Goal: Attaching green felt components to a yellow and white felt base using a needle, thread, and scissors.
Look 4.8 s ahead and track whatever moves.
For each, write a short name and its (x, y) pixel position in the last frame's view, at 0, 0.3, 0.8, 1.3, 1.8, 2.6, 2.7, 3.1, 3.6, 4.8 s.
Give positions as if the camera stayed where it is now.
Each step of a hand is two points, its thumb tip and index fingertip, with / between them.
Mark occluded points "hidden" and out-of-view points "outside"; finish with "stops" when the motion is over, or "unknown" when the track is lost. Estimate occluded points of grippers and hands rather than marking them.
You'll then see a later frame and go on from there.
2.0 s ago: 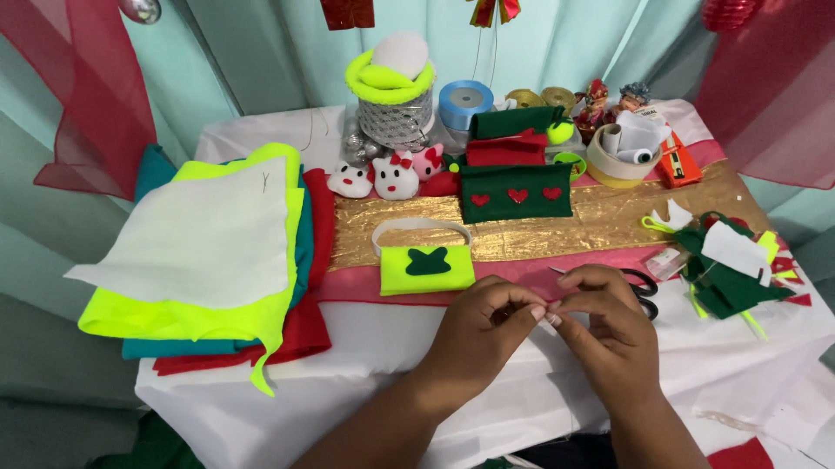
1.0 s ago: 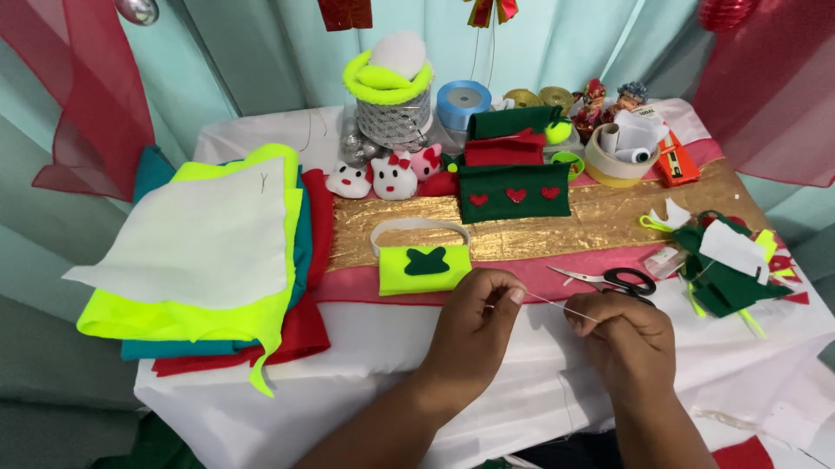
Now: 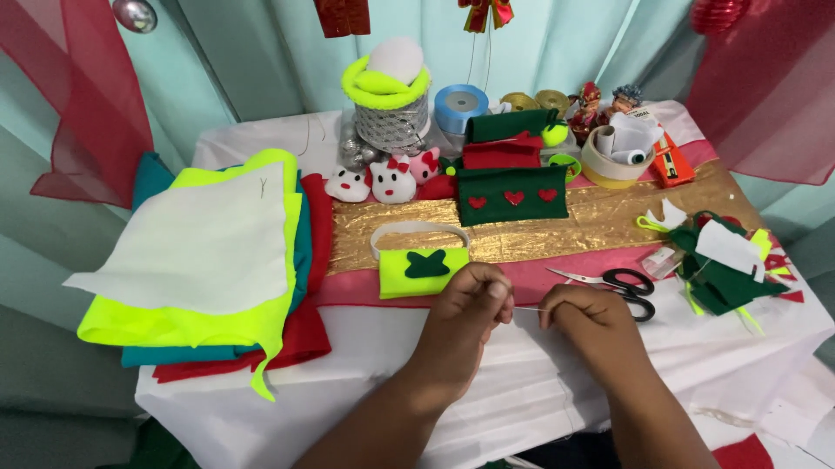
needle with white thread: (527, 309) (544, 317) (555, 315) (544, 302) (546, 302) (536, 301) (536, 303) (544, 310) (552, 310) (562, 308)
left hand: (501, 288)/(506, 289) (522, 298)/(520, 286) (552, 327)/(554, 328) (533, 305)/(540, 304) (538, 308)/(543, 310) (528, 295)/(533, 289) (518, 290)/(523, 275) (525, 302)/(532, 283) (542, 312)/(549, 316) (534, 323)/(538, 328)
right hand: (559, 316)/(545, 331) (573, 327)/(563, 331) (575, 310)/(565, 314) (552, 316)/(550, 304) (555, 315)/(555, 312) (539, 315)/(539, 301) (540, 315)/(538, 302) (551, 316)/(550, 309) (552, 317)/(551, 311) (590, 295)/(590, 290)

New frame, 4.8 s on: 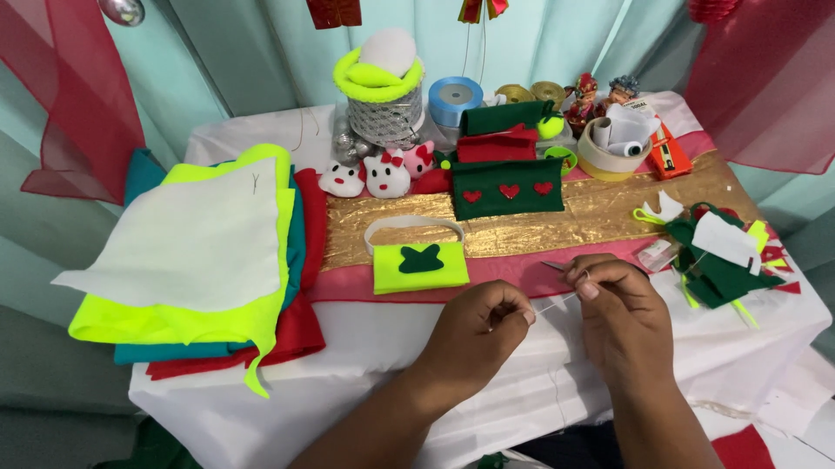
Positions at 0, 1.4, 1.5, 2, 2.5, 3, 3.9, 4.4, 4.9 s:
black-handled scissors: (555, 267) (555, 267) (555, 267) (555, 267) (605, 277) (615, 260) (617, 326) (598, 360) (599, 364)
needle with white thread: (556, 302) (555, 301) (540, 303) (532, 287) (543, 296) (539, 302) (542, 296) (543, 298) (545, 308)
left hand: (527, 317)/(531, 323) (534, 309)/(544, 315) (531, 301)/(546, 321) (527, 301)/(538, 308) (533, 307)/(542, 315) (525, 309)/(544, 314) (532, 308)/(543, 314) (534, 311)/(544, 316) (536, 318)/(548, 327)
right hand: (584, 290)/(584, 284) (573, 281)/(576, 275) (557, 305)/(551, 295) (592, 309)/(584, 292) (640, 301)/(612, 261) (638, 285)/(644, 230) (617, 362)/(615, 317) (598, 395)/(581, 352) (606, 386)/(580, 359)

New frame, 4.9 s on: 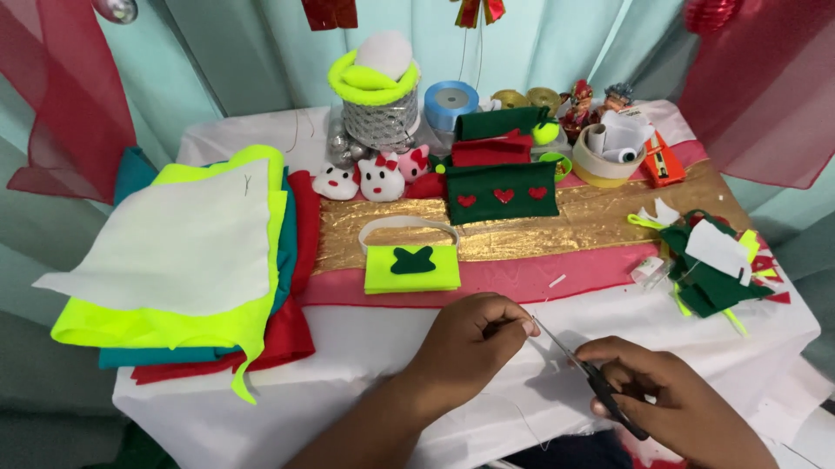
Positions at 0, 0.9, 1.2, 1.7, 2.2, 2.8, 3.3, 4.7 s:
black-handled scissors: (590, 374) (588, 370) (613, 330) (569, 259) stops
left hand: (527, 326)/(539, 335) (520, 331)/(536, 341) (517, 323)/(533, 330) (513, 309)/(524, 318) (514, 310)/(527, 318) (512, 311)/(521, 319) (511, 309)/(522, 318) (518, 314)/(532, 321)
right hand: (597, 395)/(571, 367) (596, 394)/(569, 364) (620, 355)/(605, 314) (593, 284)/(588, 269) (555, 304)/(544, 292) (499, 345)/(499, 337) (581, 323)/(565, 315) (744, 274)/(747, 296)

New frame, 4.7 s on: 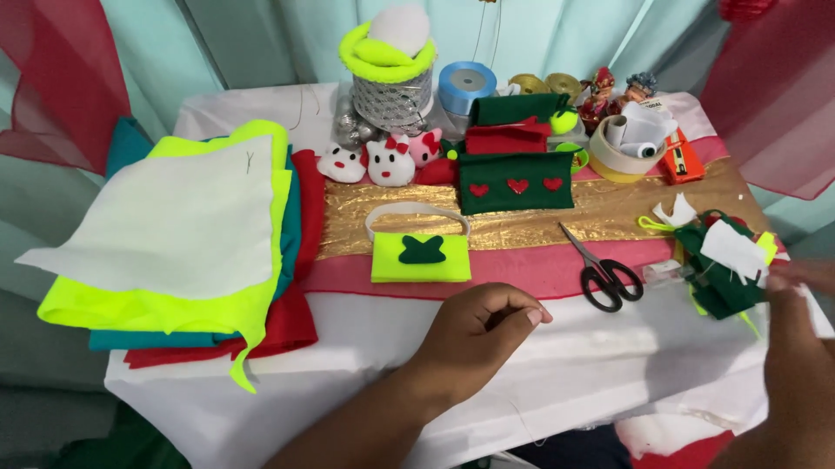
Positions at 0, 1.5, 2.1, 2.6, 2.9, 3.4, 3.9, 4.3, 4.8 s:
yellow felt bag with white handle: (420, 257) (420, 257) (426, 258) (468, 266) (529, 250) (525, 274) (539, 284) (546, 283) (527, 276)
green felt butterfly cutout: (421, 249) (421, 249) (421, 249) (470, 263) (530, 247) (532, 270) (559, 261) (576, 258) (552, 277)
left hand: (535, 312)/(548, 320) (559, 386)/(573, 394) (395, 248)/(371, 216) (456, 276)/(452, 221) (509, 262)/(511, 213) (507, 274)/(484, 226) (521, 290)/(510, 254) (519, 336)/(550, 267) (520, 291)/(521, 278)
right hand: (766, 279)/(768, 302) outside (568, 273)/(548, 300) (571, 276)/(539, 262) (618, 266)/(588, 242) (545, 282)/(556, 265) (575, 268)/(574, 263) (585, 263)/(587, 264) (570, 276)/(565, 274)

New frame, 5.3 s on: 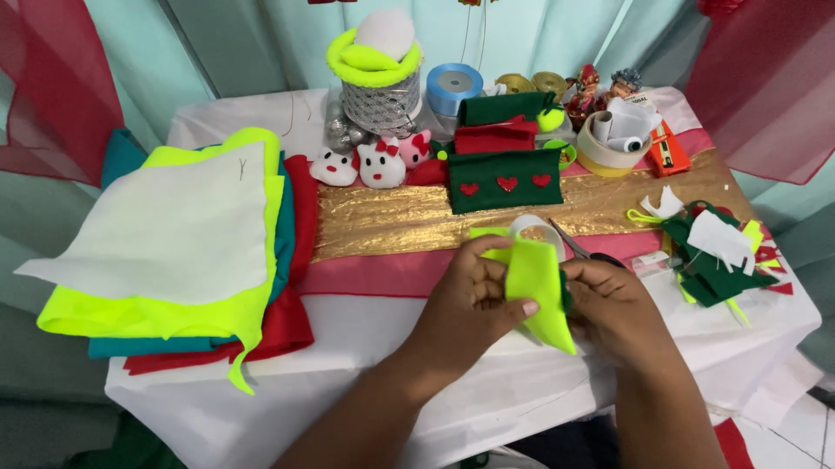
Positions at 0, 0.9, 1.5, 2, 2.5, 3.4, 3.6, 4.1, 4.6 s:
yellow felt bag with white handle: (532, 287) (510, 282) (519, 277) (533, 285) (538, 300) (527, 295) stops
green felt butterfly cutout: (565, 289) (552, 297) (544, 305) (592, 306) (552, 326) (541, 306) (540, 309) (537, 315) (546, 318)
needle with white thread: hidden hidden hidden hidden hidden hidden hidden (551, 380) (565, 356)
left hand: (534, 305)/(513, 247) (504, 300)/(474, 221) (511, 305)/(513, 255) (530, 304)/(544, 281) (533, 306)/(544, 300) (534, 312)/(530, 286) (538, 317)/(537, 289) (507, 274)/(485, 320) (532, 306)/(541, 280)
right hand: (564, 285)/(547, 284) (579, 297)/(574, 294) (575, 302)/(567, 300) (623, 301)/(616, 292) (582, 319)/(576, 314) (656, 327)/(654, 323) (583, 350)/(582, 367) (566, 380)/(560, 380) (555, 387)/(553, 391)

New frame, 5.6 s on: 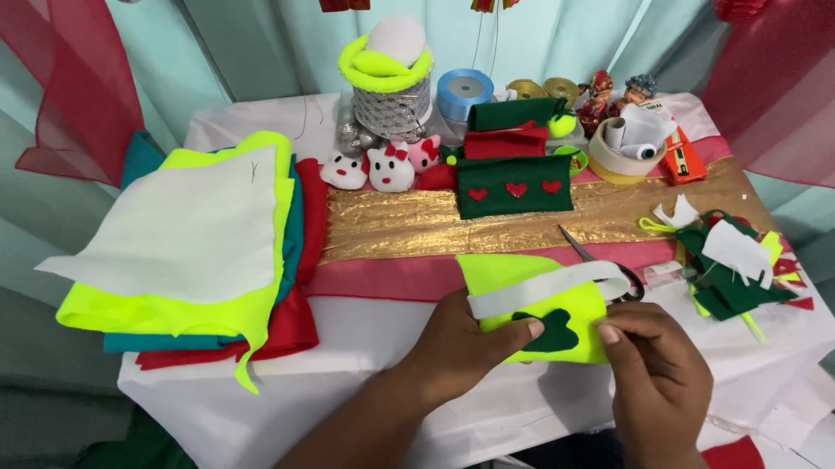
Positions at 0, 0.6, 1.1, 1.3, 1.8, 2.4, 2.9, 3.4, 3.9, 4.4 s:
yellow felt bag with white handle: (538, 307) (529, 307) (526, 307) (525, 306) (524, 306) (525, 304) (524, 301) (526, 291) (515, 287) (512, 280)
green felt butterfly cutout: (549, 331) (538, 329) (535, 329) (534, 329) (535, 329) (536, 330) (547, 335) (521, 325) (546, 331) hidden
needle with white thread: (598, 324) (575, 329) (562, 337) (557, 338) (557, 338) (555, 337) (557, 336) (557, 338) (555, 330) hidden
left hand: (537, 326)/(542, 300) (544, 330)/(539, 299) (543, 323)/(536, 293) (542, 323)/(536, 294) (541, 321)/(537, 296) (544, 325)/(539, 294) (545, 331)/(541, 295) (554, 336)/(544, 295) (543, 322)/(534, 286) (546, 314)/(532, 287)
right hand: (606, 326)/(603, 325) (582, 331)/(581, 331) (573, 334)/(585, 337) (567, 339)/(582, 346) (565, 338)/(580, 346) (562, 338)/(578, 344) (563, 340)/(577, 351) (563, 332)/(572, 338) (564, 345)/(551, 351) (548, 342)/(535, 352)

